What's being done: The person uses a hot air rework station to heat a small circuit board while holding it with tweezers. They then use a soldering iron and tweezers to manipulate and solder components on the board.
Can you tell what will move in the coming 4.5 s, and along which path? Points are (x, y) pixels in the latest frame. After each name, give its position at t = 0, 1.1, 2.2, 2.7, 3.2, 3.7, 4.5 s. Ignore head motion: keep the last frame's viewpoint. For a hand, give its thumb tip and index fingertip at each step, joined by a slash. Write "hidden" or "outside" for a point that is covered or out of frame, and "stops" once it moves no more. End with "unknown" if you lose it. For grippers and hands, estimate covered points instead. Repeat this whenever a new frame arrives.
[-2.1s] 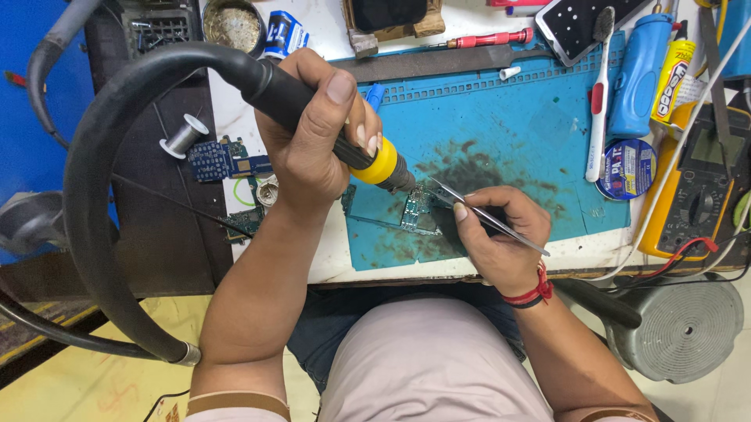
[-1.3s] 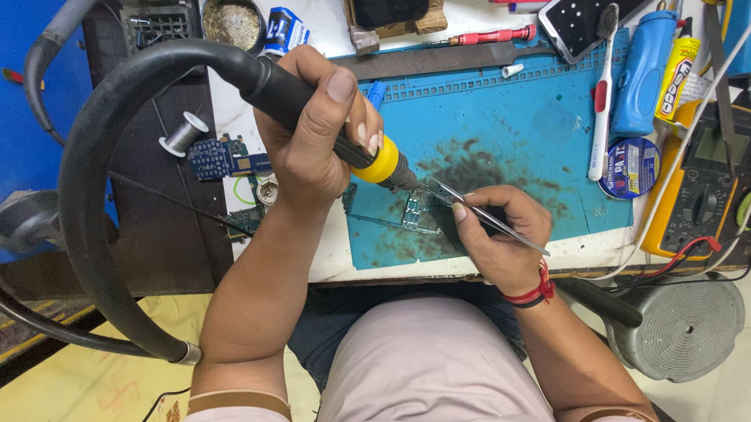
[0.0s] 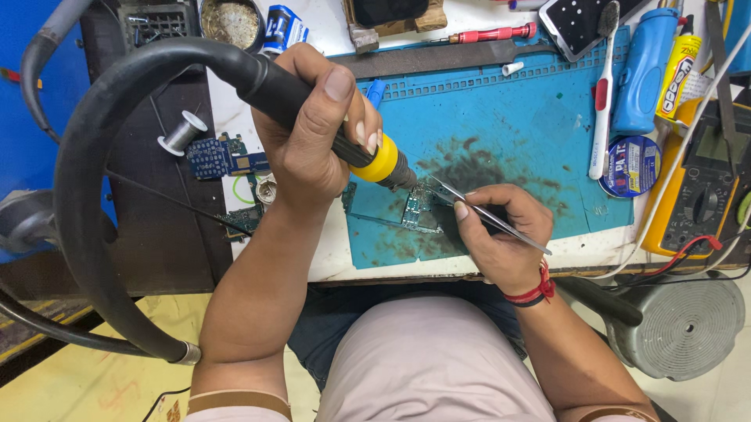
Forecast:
black and yellow hot air gun: (350, 143) (351, 143) (350, 139) (349, 143) (216, 301) outside (45, 231)
metal tweezers: (488, 215) (484, 215) (484, 214) (491, 211) (481, 215) (493, 215) (506, 213)
left hand: (338, 81)/(339, 111) (338, 80)/(339, 110) (338, 73)/(339, 101) (332, 74)/(333, 106) (31, 396)/(162, 312) outside/(46, 270) (374, 281)/(350, 273)
right hand: (463, 206)/(471, 198) (459, 206)/(469, 198) (457, 205)/(468, 198) (467, 201)/(479, 192) (463, 211)/(472, 202) (477, 211)/(485, 202) (489, 209)/(489, 186)

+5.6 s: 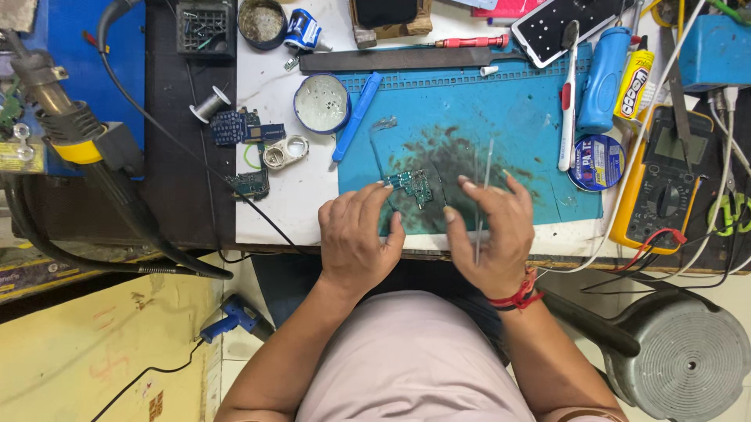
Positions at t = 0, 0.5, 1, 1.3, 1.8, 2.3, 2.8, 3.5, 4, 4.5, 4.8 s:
metal tweezers: (482, 202) (489, 195) (498, 203) (494, 209) (479, 203) (463, 208) (455, 208) stops
green circuit board with long thin arm: (410, 183) (412, 170) (402, 163) (398, 158) (396, 162) (396, 158) (395, 160) (394, 159) (392, 155) (389, 144) (389, 144)
left hand: (395, 215)/(386, 186) (410, 199)/(376, 156) (398, 196)/(389, 147) (386, 193)/(380, 167) (393, 198)/(387, 192) (396, 198)/(390, 192) (398, 201)/(390, 196) (398, 201)/(389, 199) (396, 201)/(388, 198) (353, 155)/(322, 120) (352, 124)/(296, 79)
right hand: (452, 210)/(467, 186) (465, 198)/(475, 184) (483, 200)/(491, 174) (472, 199)/(477, 179) (453, 196)/(459, 174) (440, 200)/(447, 182) (432, 198)/(438, 183) (434, 196)/(439, 184) (435, 197)/(439, 186) (428, 202)/(435, 188) (431, 205)/(443, 191)

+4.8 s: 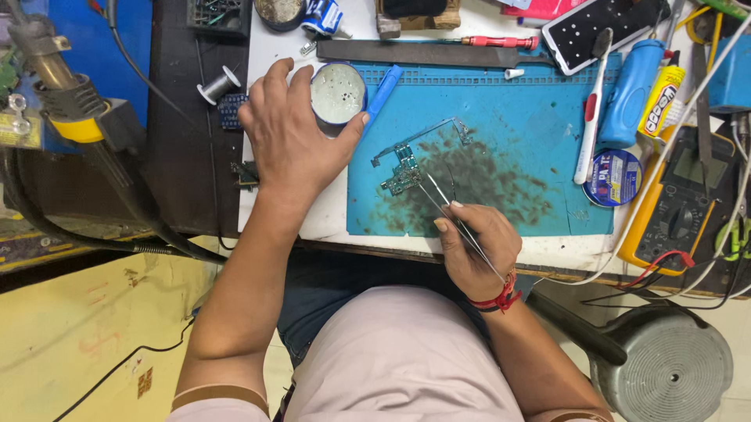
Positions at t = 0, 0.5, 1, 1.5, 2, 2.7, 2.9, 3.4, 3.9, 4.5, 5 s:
metal tweezers: (461, 226) (466, 226) (451, 230) (445, 226) (483, 214) (474, 212) stops
round blue tin of white flux paste: (337, 95) (376, 168) (381, 175) (383, 178) (368, 160) (320, 92) stops
left hand: (361, 123)/(305, 71) (390, 189)/(352, 134) (402, 199)/(362, 148) (404, 204)/(361, 152) (396, 187)/(344, 132) (389, 192)/(380, 172) (398, 200)/(393, 186) (401, 202)/(397, 192) stops
right hand: (438, 219)/(453, 207) (447, 219)/(458, 209) (428, 217)/(434, 212) (424, 220)/(431, 214) (465, 209)/(472, 201) (456, 204)/(460, 195) (453, 203)/(458, 195) (455, 201)/(459, 195) (457, 200)/(461, 193) (456, 203)/(461, 196) (458, 205)/(462, 200)

